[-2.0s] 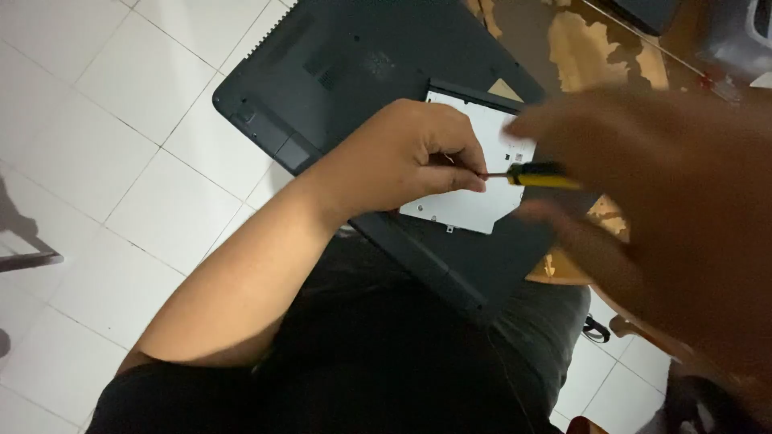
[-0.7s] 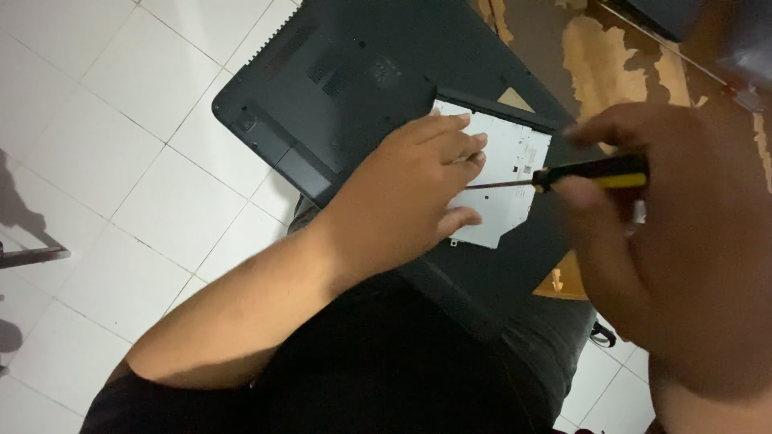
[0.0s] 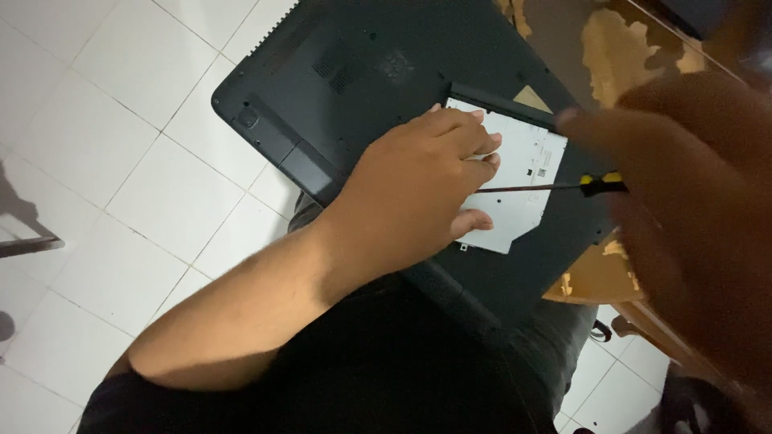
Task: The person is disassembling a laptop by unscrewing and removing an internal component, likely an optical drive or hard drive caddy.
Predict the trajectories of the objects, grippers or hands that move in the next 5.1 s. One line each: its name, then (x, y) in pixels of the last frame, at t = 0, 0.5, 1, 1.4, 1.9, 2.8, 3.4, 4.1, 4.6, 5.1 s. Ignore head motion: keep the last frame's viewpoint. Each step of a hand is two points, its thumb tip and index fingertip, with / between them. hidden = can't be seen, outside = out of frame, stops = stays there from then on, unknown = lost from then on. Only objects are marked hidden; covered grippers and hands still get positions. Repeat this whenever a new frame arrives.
yellow and black screwdriver: (589, 184) (558, 195) (526, 207) (501, 216) (522, 202) (575, 192) (622, 183) (647, 174) (628, 193) (621, 189)
left hand: (483, 228)/(489, 170) (483, 201)/(494, 174) (484, 187)/(485, 177) (463, 179)/(493, 176) (486, 204)/(491, 210) (511, 207)/(483, 205) (471, 235)/(506, 143) (477, 219)/(499, 143) stops

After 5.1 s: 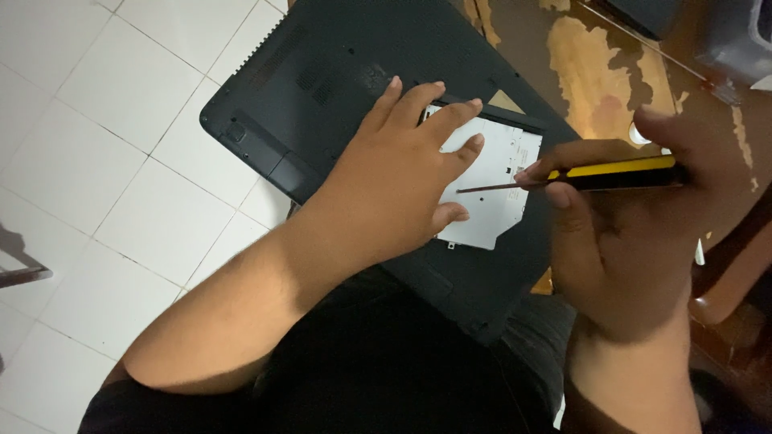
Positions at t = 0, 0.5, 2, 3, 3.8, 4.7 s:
yellow and black screwdriver: (581, 177) (572, 192) (555, 183) (563, 167) hidden (510, 228)
left hand: (461, 217)/(476, 141) (463, 217)/(476, 144) (487, 191)/(498, 195) (482, 185)/(495, 190) (455, 244)/(476, 131) (461, 214)/(481, 114)
right hand: (557, 180)/(632, 136) (549, 190)/(614, 152) (525, 192)/(570, 180) (544, 178)/(579, 87) (599, 189)/(612, 126) (465, 241)/(485, 176)

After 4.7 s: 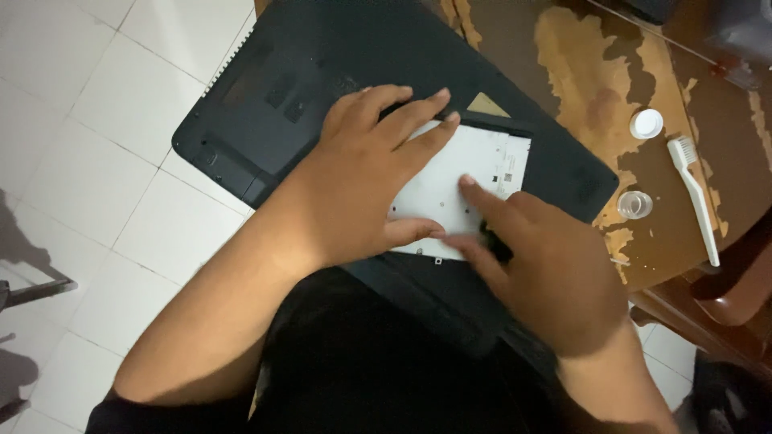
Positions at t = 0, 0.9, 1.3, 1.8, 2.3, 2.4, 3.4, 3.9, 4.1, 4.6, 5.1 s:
yellow and black screwdriver: (495, 239) (462, 291) (469, 290) (493, 260) (485, 260) (496, 258) (513, 265) (611, 262) (653, 260) (597, 225) (598, 227)
silver optical drive with black bezel: (458, 184) (454, 191) (453, 192) (464, 196) stops
left hand: (441, 227)/(455, 122) (408, 259)/(459, 135) (402, 261)/(464, 140) (424, 258)/(453, 173) (442, 233)/(452, 175) (444, 233)/(451, 175) (458, 230)/(477, 181) (460, 247)/(473, 197) (456, 247)/(471, 200) (458, 243)/(473, 192) (459, 244)/(475, 194)
right hand: (448, 254)/(466, 185) (434, 266)/(444, 225) (446, 264)/(444, 226) (455, 238)/(468, 207) (453, 238)/(461, 216) (453, 238)/(475, 206) (476, 236)/(495, 207) (581, 258)/(584, 199) (704, 221)/(697, 242) (602, 227)/(592, 238) (605, 214)/(631, 195)

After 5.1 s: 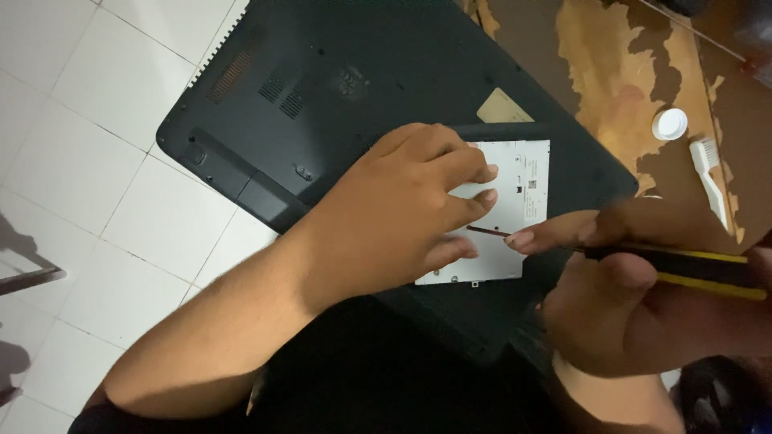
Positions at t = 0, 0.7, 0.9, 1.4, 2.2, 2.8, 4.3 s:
yellow and black screwdriver: (633, 257) (632, 261) (630, 262) (617, 267) (623, 273) (607, 261) (543, 266)
right hand: (643, 244)/(673, 223) (654, 265)/(636, 240) (631, 247)/(720, 273) (613, 264)/(607, 257) (620, 260)/(724, 267) (622, 261)/(608, 236) (598, 265)/(577, 279)

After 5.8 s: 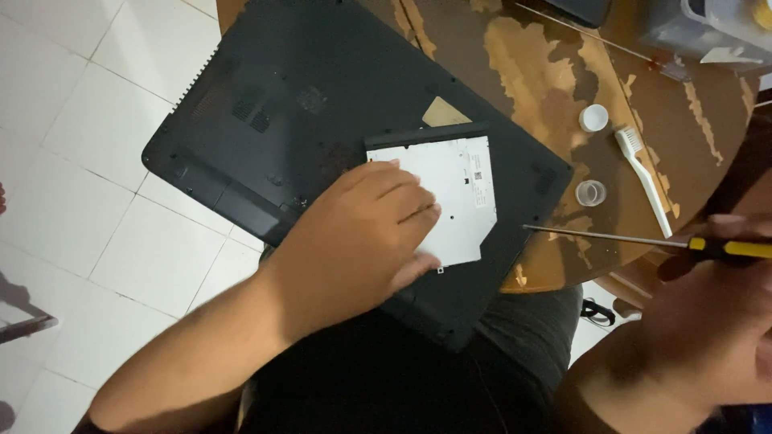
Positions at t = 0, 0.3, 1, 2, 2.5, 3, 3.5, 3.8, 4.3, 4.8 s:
yellow and black screwdriver: (688, 245) (727, 243) outside (756, 150) (737, 146) (620, 195) (594, 199) (602, 203) (621, 245) (617, 248)
silver optical drive with black bezel: (432, 199) (432, 203) (444, 199) (448, 196) (441, 200) (453, 203) (449, 201) stops
left hand: (436, 267)/(430, 226) (434, 277)/(423, 235) (466, 258)/(475, 198) (468, 258)/(464, 209) (462, 256)/(465, 206) (483, 234)/(477, 219) (476, 229)/(469, 224) (466, 219)/(465, 227) (450, 212)/(450, 223) (449, 206)/(447, 233)

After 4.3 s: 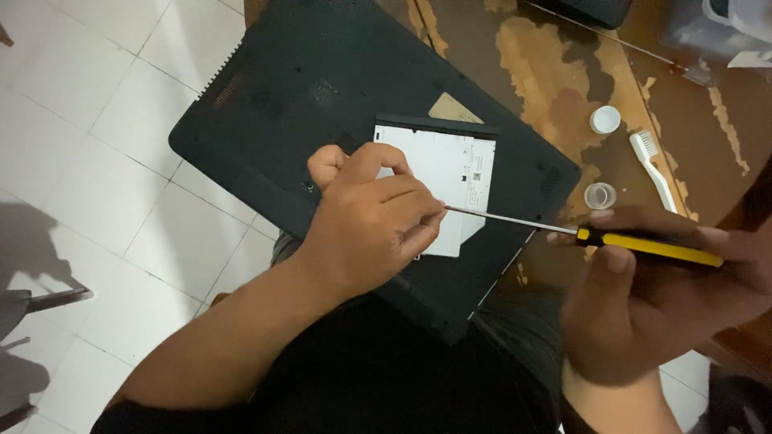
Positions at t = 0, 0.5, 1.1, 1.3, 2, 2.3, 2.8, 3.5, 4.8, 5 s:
yellow and black screwdriver: (591, 236) (587, 238) (592, 232) (599, 225) (549, 199) (541, 201) (548, 199) (582, 180) (603, 215) (598, 213)
left hand: (436, 201)/(434, 211) (434, 195)/(429, 221) (439, 201)/(434, 216) (446, 223)/(446, 188) (448, 243)/(445, 180) (447, 244)/(445, 181) (446, 246)/(445, 182) (441, 218)/(436, 213) (440, 215)/(432, 212) (438, 214)/(429, 217)
right hand: (616, 239)/(695, 245) (610, 245)/(690, 248) (621, 235)/(695, 234) (632, 225)/(708, 223) (564, 193)/(628, 173) (552, 198)/(619, 175) (569, 188)/(632, 168) (626, 163)/(665, 144) (649, 217)/(722, 195) (645, 210)/(714, 195)

